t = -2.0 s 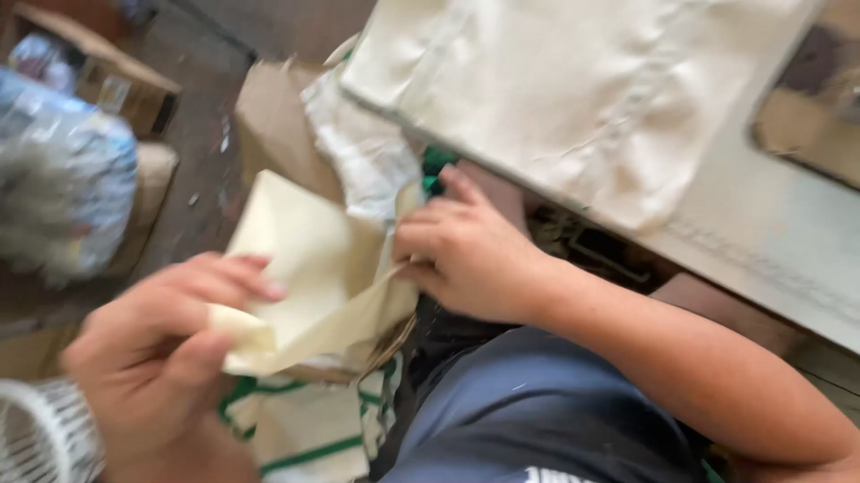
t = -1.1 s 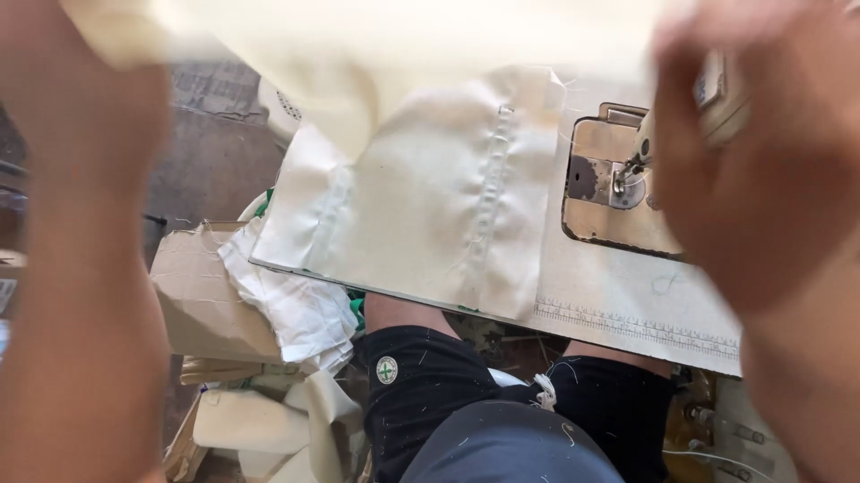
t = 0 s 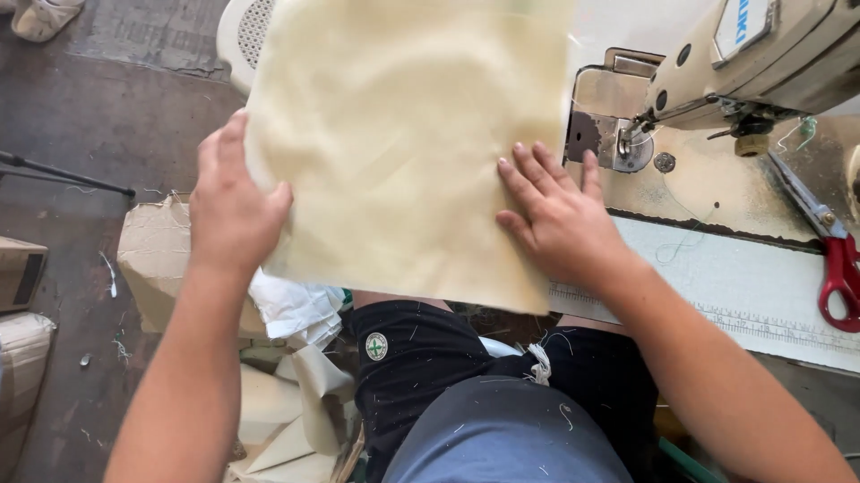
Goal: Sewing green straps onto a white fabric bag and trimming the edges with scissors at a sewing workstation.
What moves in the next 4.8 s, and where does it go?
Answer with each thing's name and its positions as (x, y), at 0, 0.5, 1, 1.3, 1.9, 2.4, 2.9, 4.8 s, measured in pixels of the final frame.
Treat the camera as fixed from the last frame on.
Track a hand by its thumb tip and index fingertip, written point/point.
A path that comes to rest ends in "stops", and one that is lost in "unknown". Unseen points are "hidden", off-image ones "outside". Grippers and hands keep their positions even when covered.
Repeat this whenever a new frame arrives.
pale yellow fabric sheet: (410, 148) (434, 156) (443, 161) (428, 165) (421, 168) (408, 130) (442, 118) hidden
left hand: (280, 189)/(247, 118) (275, 169)/(230, 97) (277, 173)/(242, 106) (277, 172)/(244, 107) (276, 170)/(250, 103) (569, 135)/(608, 80) (598, 156)/(614, 111) (311, 312)/(310, 314)
right hand: (499, 217)/(502, 166) (528, 203)/(532, 154) (534, 202)/(539, 152) (529, 202)/(536, 152) (524, 218)/(537, 159) (529, 223)/(544, 164) (569, 267)/(584, 213) unknown

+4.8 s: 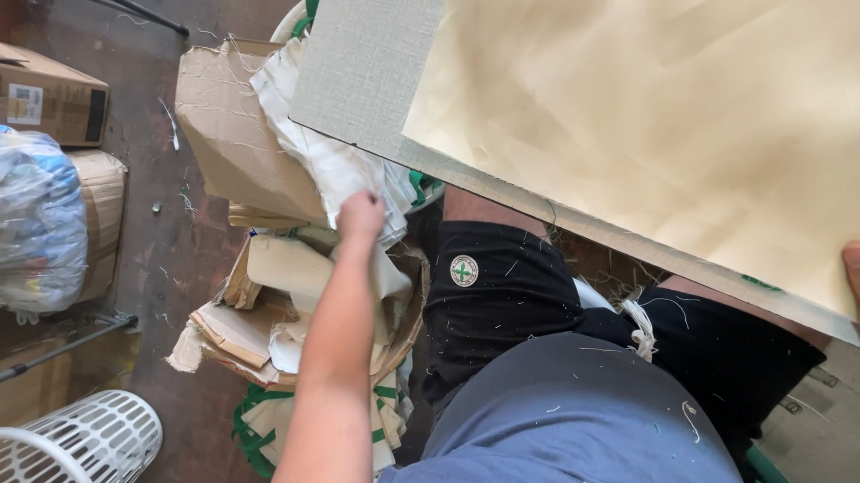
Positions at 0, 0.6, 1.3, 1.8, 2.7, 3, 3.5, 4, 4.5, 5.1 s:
white hemmed fabric strip: (336, 154) (411, 372) (819, 230) (782, 136) (664, 131) (714, 123) (690, 126) (697, 119) (681, 113) (706, 115)
left hand: (373, 199)/(371, 201) (534, 383)/(523, 387) (604, 114)/(591, 120) outside outside outside outside outside outside outside

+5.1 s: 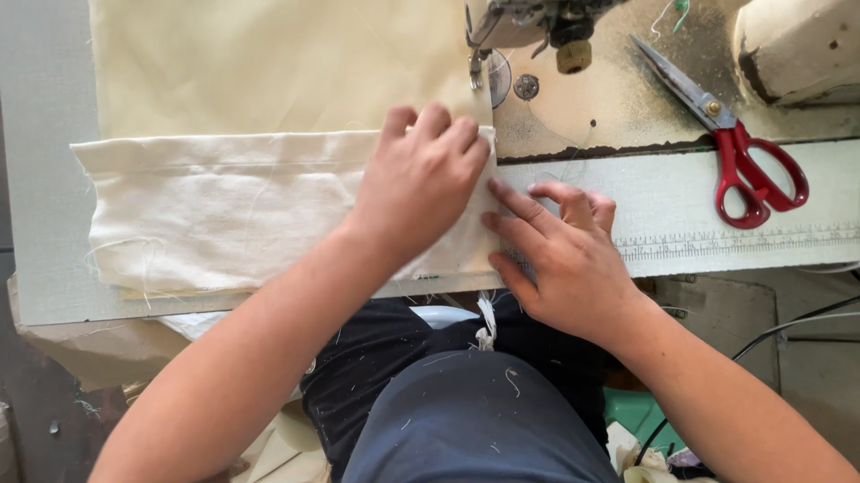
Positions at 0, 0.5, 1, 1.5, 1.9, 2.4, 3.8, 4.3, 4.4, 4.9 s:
pale yellow fabric sheet: (289, 78) (274, 12) (274, 16) (272, 33) (277, 45) (271, 29) outside outside outside (143, 25)
white hemmed fabric strip: (289, 208) (280, 184) (277, 168) (279, 164) (277, 158) (280, 160) (262, 43) (262, 50) (263, 49) (338, 162)
left hand: (469, 151)/(471, 149) (473, 170)/(469, 105) (475, 168)/(471, 92) (476, 178)/(467, 100) (464, 156)/(467, 106) (469, 199)/(465, 113) (467, 52)/outside (469, 56)/outside (469, 56)/outside (295, 63)/(231, 20)
right hand: (493, 252)/(489, 221) (482, 216)/(478, 167) (478, 210)/(476, 157) (513, 164)/(505, 142) (497, 204)/(489, 209) (496, 231)/(480, 217) unknown

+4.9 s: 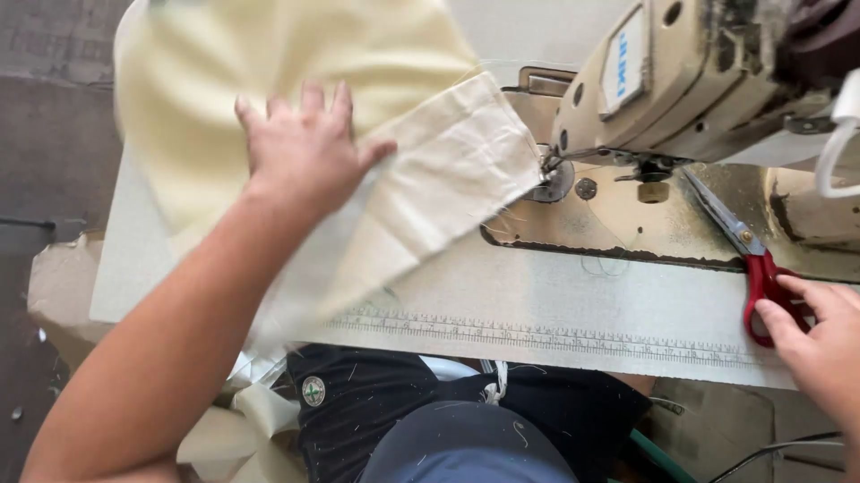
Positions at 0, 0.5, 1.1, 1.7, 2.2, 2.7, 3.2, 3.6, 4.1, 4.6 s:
pale yellow fabric sheet: (275, 81) (244, 146) (230, 141) (294, 183) (293, 215) (301, 224) (270, 221) (276, 207) (305, 233) (291, 230)
white hemmed fabric strip: (396, 215) (419, 244) (412, 258) (402, 274) (409, 280) (427, 274) (425, 264) (430, 274) (458, 307) (460, 306)
red-handled scissors: (755, 255) (732, 309) (497, 172) (730, 299) (741, 264) stops
white bag panel with green strap: hidden (83, 48) (79, 43) (71, 103) (39, 116) (51, 127) (56, 104) (69, 101) (66, 207) (117, 172)
left hand: (397, 134)/(347, 88) (466, 89)/(458, 58) (482, 71)/(461, 73) (257, 169)/(233, 110) (238, 193)/(204, 146) (205, 179)/(184, 139) (79, 160)/(37, 148) (57, 219)/(23, 182) (319, 284)/(289, 270) (411, 300)/(389, 313)
right hand: (764, 309)/(779, 276) (726, 346)/(722, 363) (472, 205)/(502, 235) (708, 354)/(733, 351) (435, 202)/(440, 204) (591, 437)/(593, 417) (547, 424)/(550, 413) (437, 396)/(423, 375) (490, 413)/(478, 400) (520, 391)/(492, 392)

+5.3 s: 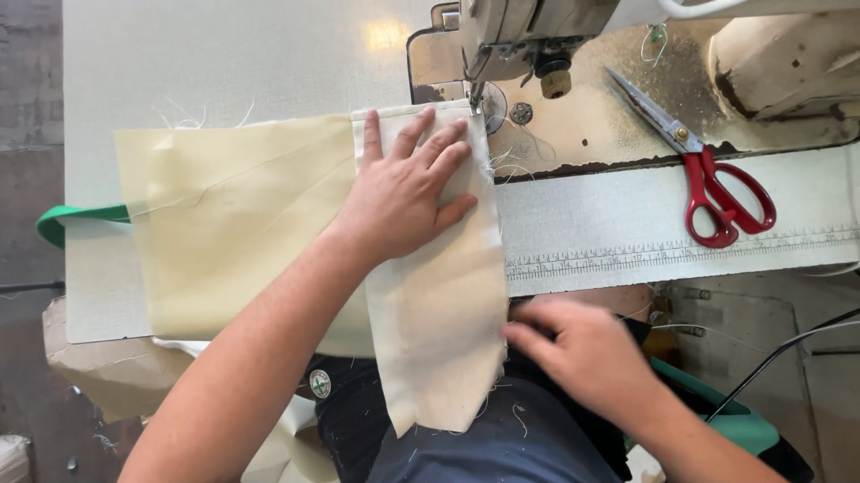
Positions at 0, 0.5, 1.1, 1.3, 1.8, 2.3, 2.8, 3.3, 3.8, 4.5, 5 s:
pale yellow fabric sheet: (255, 228) (253, 219) (287, 223) (284, 230) (287, 234) (289, 238) (274, 214) (259, 247) (265, 217) (251, 207) (258, 187)
white hemmed fabric strip: (433, 268) (430, 249) (435, 208) (434, 209) (437, 210) (437, 210) (437, 210) (440, 229) (439, 200) (430, 216) (434, 181)
white bag panel with green strap: (56, 220) (60, 202) (54, 203) (54, 203) (54, 203) (125, 181) (60, 203) (60, 203) (60, 203) (60, 203) (114, 166)
left hand: (475, 196)/(466, 147) (478, 195)/(464, 128) (300, 85)/(292, 84) (287, 115)/(280, 113) outside (119, 158)/(116, 156) (91, 366)/(158, 325) (200, 390)/(206, 356) (494, 289)/(458, 288) (485, 234)/(475, 171) (139, 168)/(116, 143)
right hand: (501, 333)/(505, 324) (480, 235)/(490, 189) (487, 203)/(489, 151) (488, 204)/(489, 152) (494, 205)/(496, 151) (490, 203)/(495, 153) (556, 262)/(543, 249) (512, 340)/(490, 327) (511, 340)/(491, 332) (498, 287)/(493, 230) (495, 252)/(493, 200)

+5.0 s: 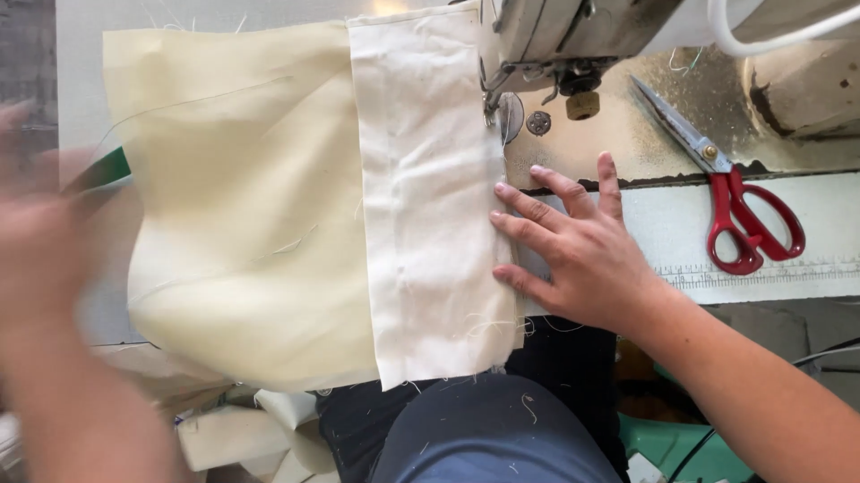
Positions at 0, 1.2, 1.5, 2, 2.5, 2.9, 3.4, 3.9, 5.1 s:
pale yellow fabric sheet: (249, 201) (277, 159) (261, 199) (261, 199) (261, 199) (263, 199) (271, 161) (271, 133) (261, 57)
white hemmed fabric strip: (433, 195) (425, 164) (425, 174) (427, 173) (427, 172) (428, 173) (424, 147) (423, 118) (411, 36)
white bag panel with green strap: (101, 174) (229, 135) (245, 188) (245, 188) (245, 188) (245, 188) (257, 165) (255, 116) (248, 68)
left hand: (126, 178)/(102, 153) (308, 195)/(224, 138) (441, 323)/(446, 308) (442, 306)/(439, 306) (440, 304)/(436, 305) (469, 317)/(454, 301) (486, 274)/(477, 207) (483, 276)/(484, 183) (484, 173)/(473, 99)
right hand: (492, 276)/(493, 222) (479, 242)/(479, 185) (532, 265)/(535, 224) (524, 311)/(528, 315) (520, 305)/(491, 294) (512, 320)/(509, 319) (506, 307)/(511, 294) (507, 244)/(508, 239) (518, 180)/(493, 163)

